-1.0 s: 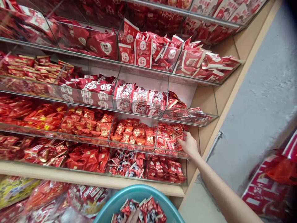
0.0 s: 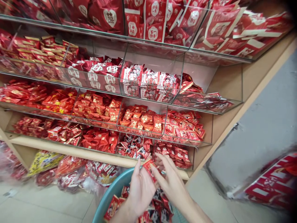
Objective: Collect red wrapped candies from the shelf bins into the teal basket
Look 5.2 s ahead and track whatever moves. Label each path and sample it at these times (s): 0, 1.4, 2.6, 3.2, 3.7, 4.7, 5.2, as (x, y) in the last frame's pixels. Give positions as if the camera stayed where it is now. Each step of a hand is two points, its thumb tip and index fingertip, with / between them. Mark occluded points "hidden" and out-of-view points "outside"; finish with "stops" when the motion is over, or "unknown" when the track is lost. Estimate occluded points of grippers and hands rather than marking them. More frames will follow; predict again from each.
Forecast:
red wrapped candy: (149, 167) (152, 191) hidden hidden hidden (135, 180) hidden
red wrapped candy: hidden (184, 126) (149, 185) (144, 185) (143, 185) (144, 188) (150, 204)
red wrapped candy: hidden hidden hidden (200, 131) (199, 131) (184, 147) (160, 216)
left hand: (144, 159)/(155, 155) (145, 175)/(152, 174) (145, 174)/(149, 170) (142, 175)/(142, 170) (141, 175)/(141, 170) (140, 179)/(141, 173) (151, 190)/(166, 198)
right hand: (157, 167)/(155, 154) (179, 128)/(186, 120) (147, 187)/(161, 172) (179, 150)/(191, 138) (194, 134)/(202, 129) (196, 147)/(194, 132) (159, 199)/(155, 203)

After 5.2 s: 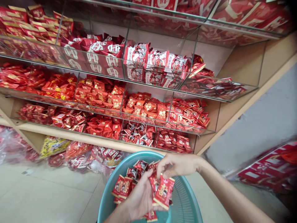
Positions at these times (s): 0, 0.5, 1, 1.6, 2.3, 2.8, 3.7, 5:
red wrapped candy: (164, 191) (157, 194) (161, 208) (154, 195) (155, 194) (151, 185) (146, 190) (144, 191)
left hand: (154, 170)/(168, 177) (161, 187)/(168, 191) (164, 197)/(172, 202) (153, 188)/(156, 184) (149, 183)/(158, 181) (144, 180)/(147, 180) (135, 187)/(137, 175) (135, 189)/(137, 184)
right hand: (163, 178)/(158, 181) (156, 173)/(151, 167) (164, 188)/(156, 185) (150, 203)/(157, 180) (152, 194)/(156, 179) (147, 185)/(151, 173) (146, 195)/(149, 178) (143, 192)/(148, 179)

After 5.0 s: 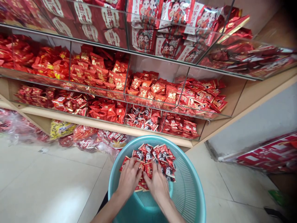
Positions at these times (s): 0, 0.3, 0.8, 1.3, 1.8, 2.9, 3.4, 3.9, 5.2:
red wrapped candy: hidden hidden hidden hidden hidden hidden hidden (206, 96) (152, 144)
left hand: (140, 168)/(142, 165) (141, 169)/(143, 167) (148, 168)/(147, 160) unknown
right hand: (148, 171)/(152, 160) (149, 170)/(153, 159) (149, 173)/(154, 156) (156, 170)/(164, 156) (159, 172)/(164, 160) (182, 100)/(188, 84) (184, 100)/(189, 84) (204, 101)/(204, 90) (189, 90)/(192, 94)

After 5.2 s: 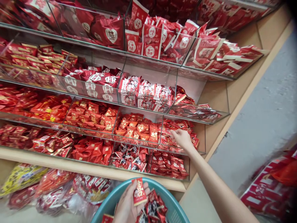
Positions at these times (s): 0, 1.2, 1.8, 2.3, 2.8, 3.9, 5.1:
red wrapped candy: hidden (155, 178) (140, 198) (135, 200) (135, 201) (140, 200) hidden
red wrapped candy: hidden hidden hidden hidden hidden (157, 182) (136, 205)
left hand: (139, 180)/(140, 179) (138, 180)/(145, 180) (144, 188)/(144, 186) (139, 189)/(139, 188) (139, 190)/(139, 189) (136, 186)/(143, 187) (138, 192)/(140, 191)
right hand: (168, 131)/(172, 134) (162, 181)/(161, 188) (153, 186)/(158, 202) (161, 136)/(162, 135) (162, 137)/(165, 140) (166, 182)/(167, 177) (170, 139)/(174, 145)

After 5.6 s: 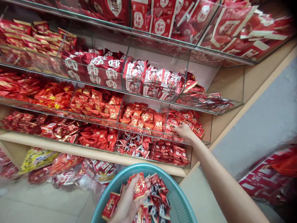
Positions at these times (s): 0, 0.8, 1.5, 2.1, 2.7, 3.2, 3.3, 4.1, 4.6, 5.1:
red wrapped candy: (139, 186) (132, 182) (133, 189) (109, 187) (106, 188) (108, 191) (113, 192) (135, 196) (130, 209) (129, 210)
red wrapped candy: hidden (180, 155) (147, 197) (139, 205) (121, 207) stops
left hand: (141, 175)/(143, 176) (132, 173)/(135, 171) (136, 178)/(140, 178) (112, 178)/(116, 177) (108, 180)/(113, 179) (111, 181)/(115, 179) (115, 183)/(119, 181) (119, 187)/(122, 183) (116, 186)/(119, 182) (115, 184)/(118, 180)
right hand: (172, 129)/(176, 132) (188, 157)/(190, 160) (152, 203)/(153, 191) (140, 206)/(143, 210) (122, 204)/(126, 212) (123, 200)/(128, 213) (126, 195)/(127, 203) (136, 191)/(138, 199) (131, 202)/(133, 207) (133, 203)/(135, 211)

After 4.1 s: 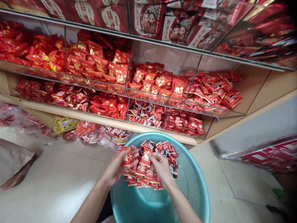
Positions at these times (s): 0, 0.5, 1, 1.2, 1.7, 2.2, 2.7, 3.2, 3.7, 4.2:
red wrapped candy: hidden hidden hidden hidden hidden (121, 155) (124, 157) (128, 159) (130, 161) (131, 160)
red wrapped candy: (127, 157) (125, 155) (124, 154) (128, 156) (140, 164) (153, 165) (151, 168) stops
red wrapped candy: (147, 157) (142, 165) stops
left hand: (131, 150)/(134, 147) (129, 149)/(132, 145) (128, 147)/(131, 144) (131, 149)/(134, 146) (144, 155)/(148, 150) (123, 145)/(128, 144) (128, 155)/(127, 145) (130, 156)/(133, 156) (128, 164)/(132, 156) (131, 163)/(132, 154)
right hand: (148, 154)/(150, 159) (143, 160)/(145, 164) (145, 161)/(147, 167) (144, 158)/(144, 163) (144, 159)/(143, 162) (155, 162)/(156, 163) (152, 165)/(154, 167) stops

